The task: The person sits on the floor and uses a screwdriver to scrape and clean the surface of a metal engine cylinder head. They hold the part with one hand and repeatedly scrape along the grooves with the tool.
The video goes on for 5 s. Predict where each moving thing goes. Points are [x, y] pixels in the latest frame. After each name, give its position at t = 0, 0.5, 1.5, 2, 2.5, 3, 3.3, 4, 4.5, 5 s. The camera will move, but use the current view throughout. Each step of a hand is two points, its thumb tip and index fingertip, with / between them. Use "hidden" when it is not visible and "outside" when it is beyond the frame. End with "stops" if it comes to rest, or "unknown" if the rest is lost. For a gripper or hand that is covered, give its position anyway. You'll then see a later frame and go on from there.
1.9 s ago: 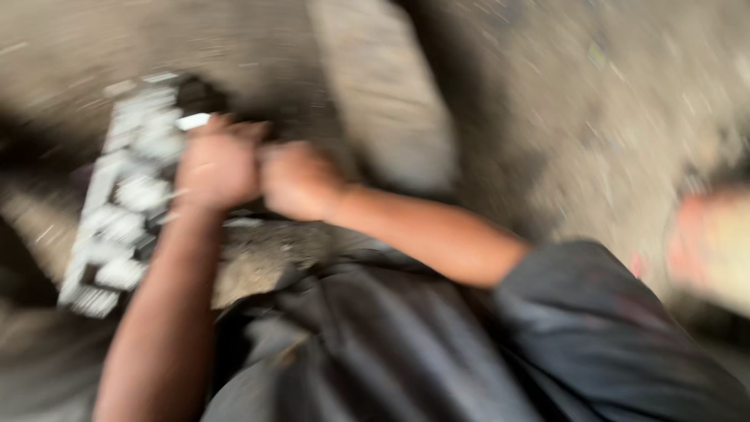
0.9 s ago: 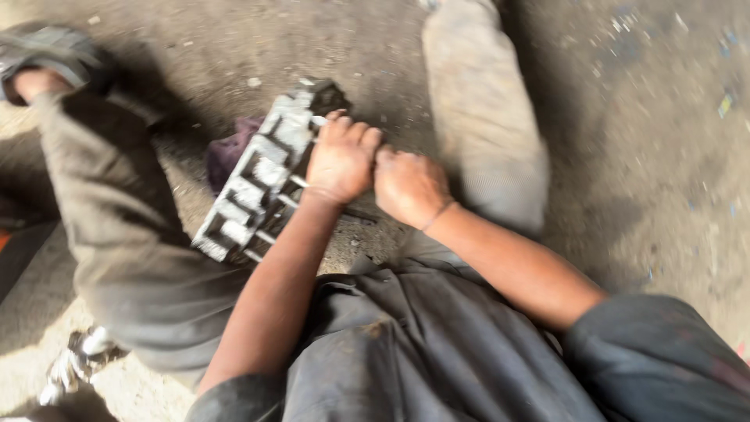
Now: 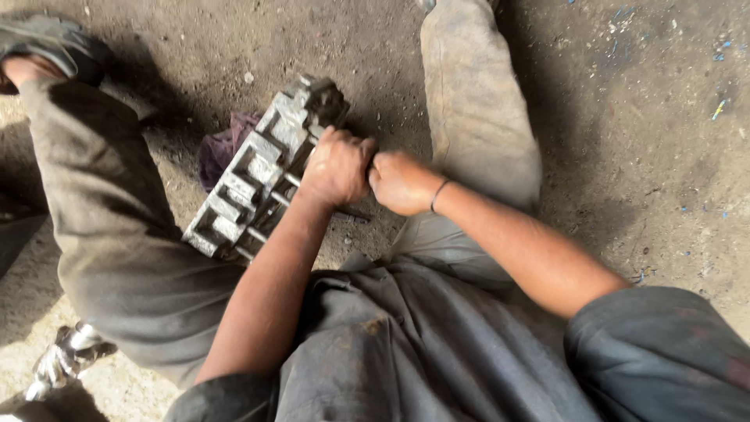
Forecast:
yellow-handled screwdriver scraper: [370, 166] [381, 158] [382, 164] [383, 159] [381, 171] [382, 170] [382, 172] [377, 181] [388, 170] [383, 181]
left hand: [371, 170]/[366, 155] [387, 149]/[380, 137] [386, 157]/[380, 148] [387, 154]/[381, 141] [377, 177]/[379, 163] [380, 166]/[380, 157] [377, 178]/[377, 162] [368, 188]/[373, 177] [387, 164]/[385, 153] [371, 190]/[375, 177]
right hand: [372, 171]/[380, 178] [389, 170]/[395, 162] [385, 174]/[395, 171] [386, 167]/[396, 166] [382, 176]/[389, 179] [382, 176]/[391, 176] [382, 179]/[386, 187] [379, 189]/[386, 194] [391, 178]/[402, 172] [384, 191]/[391, 196]

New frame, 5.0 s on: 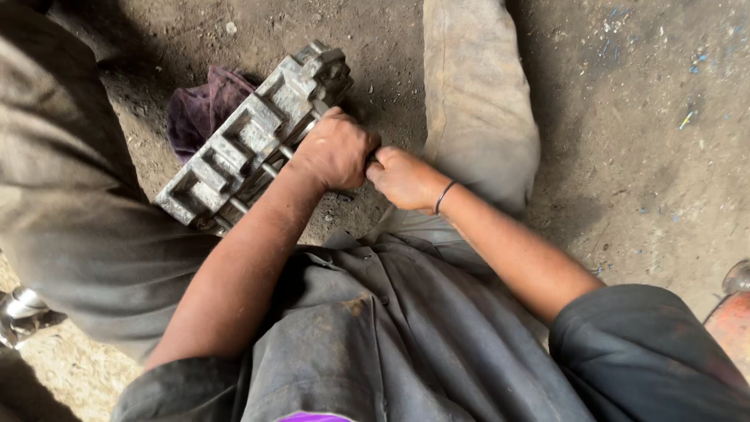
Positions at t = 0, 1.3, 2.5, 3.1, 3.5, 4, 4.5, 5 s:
yellow-handled screwdriver scraper: [371, 158] [373, 160] [383, 145] [370, 157] [372, 164] [386, 161] [385, 166] [383, 160]
left hand: [359, 167]/[364, 154] [364, 164]/[363, 154] [382, 143]/[378, 135] [361, 163]/[362, 151] [365, 173]/[363, 159] [377, 162]/[373, 155] [377, 152]/[386, 136] [368, 165]/[356, 169]
right hand: [372, 169]/[378, 175] [372, 166]/[379, 166] [383, 163]/[391, 160] [366, 170]/[372, 174] [365, 180]/[364, 185] [382, 168]/[387, 181] [385, 160]/[382, 175] [379, 170]/[386, 185]

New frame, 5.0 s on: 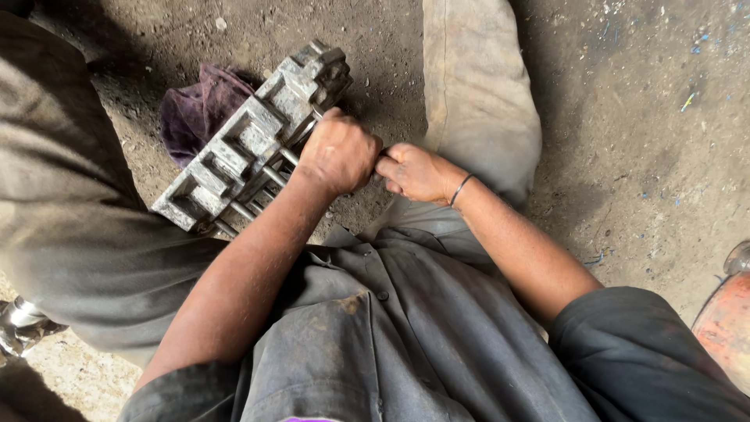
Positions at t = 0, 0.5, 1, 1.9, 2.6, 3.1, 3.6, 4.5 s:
yellow-handled screwdriver scraper: [382, 155] [382, 147] [382, 143] [375, 144] [371, 135] stops
left hand: [367, 160]/[355, 165] [376, 139]/[370, 139] [371, 152]/[359, 146] [373, 137]/[363, 135] [361, 136]/[353, 130] [354, 142]/[348, 139] [368, 134]/[360, 132] [360, 148]/[346, 143]
right hand: [378, 166]/[386, 180] [380, 156]/[390, 159] [377, 153]/[383, 169] [372, 149]/[380, 152] [369, 142]/[377, 146] [369, 145]/[377, 156] [370, 148]/[378, 147] [369, 148]/[371, 159]

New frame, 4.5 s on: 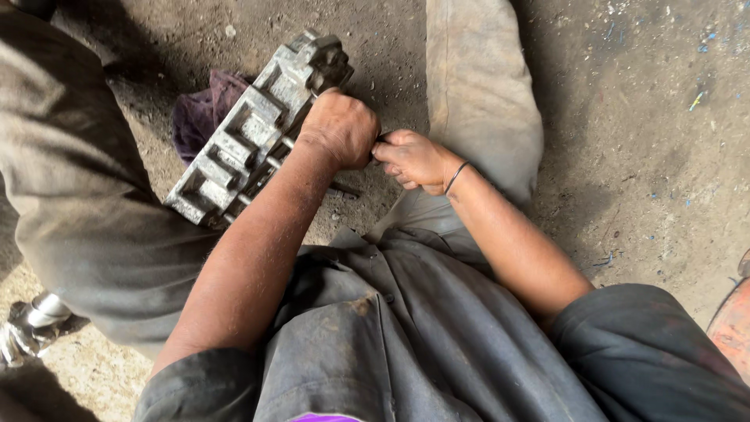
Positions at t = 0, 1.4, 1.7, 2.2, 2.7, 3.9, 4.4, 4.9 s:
left hand: [366, 150]/[352, 145] [364, 145]/[352, 146] [375, 130]/[365, 130] [374, 142]/[353, 135] [362, 148]/[350, 143] [364, 142]/[353, 141] [368, 157]/[357, 146] [368, 149]/[355, 141]
right hand: [375, 150]/[377, 161] [377, 148]/[382, 158] [381, 144]/[388, 144] [375, 143]/[382, 145] [376, 145]/[380, 154] [373, 144]/[379, 153] [377, 152]/[381, 163] [375, 144]/[379, 156]

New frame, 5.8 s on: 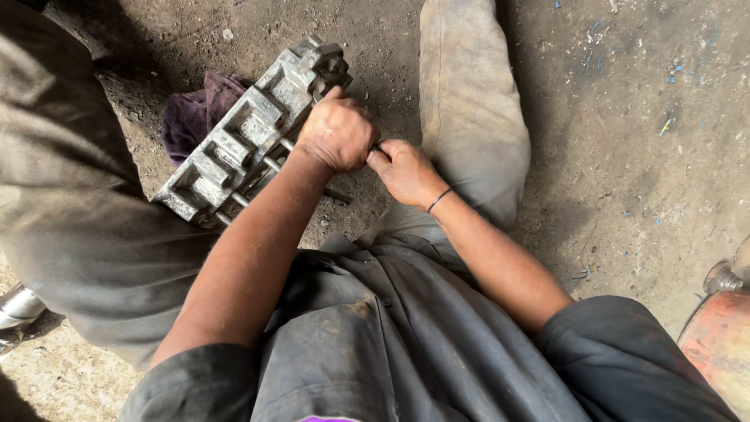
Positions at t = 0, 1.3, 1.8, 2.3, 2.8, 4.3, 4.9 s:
left hand: [366, 149]/[357, 144] [364, 144]/[357, 141] [368, 143]/[361, 136] [361, 131]/[350, 132] [359, 139]/[345, 136] [358, 156]/[357, 147] [359, 156]/[352, 148]

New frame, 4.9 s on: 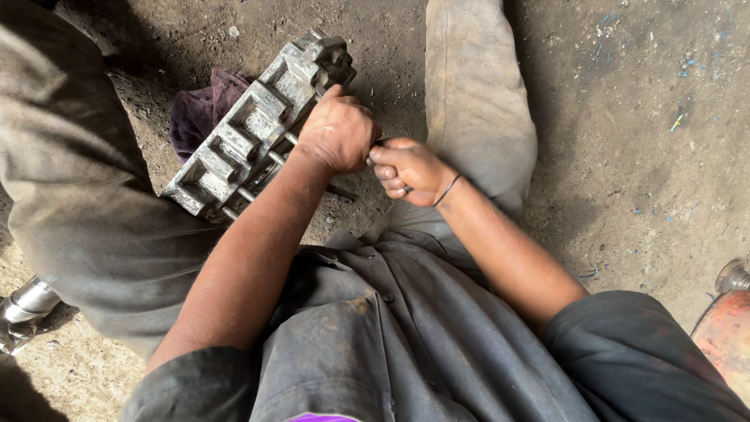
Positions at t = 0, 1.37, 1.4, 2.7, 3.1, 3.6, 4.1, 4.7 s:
left hand: [365, 153]/[358, 145] [366, 148]/[363, 139] [366, 150]/[363, 139] [357, 147]/[364, 125] [366, 132]/[363, 128] [364, 139]/[360, 132] stops
right hand: [372, 152]/[374, 163] [367, 156]/[372, 164] [368, 157]/[372, 165] [361, 146]/[366, 152] [363, 147]/[368, 147] [360, 149]/[365, 148] stops

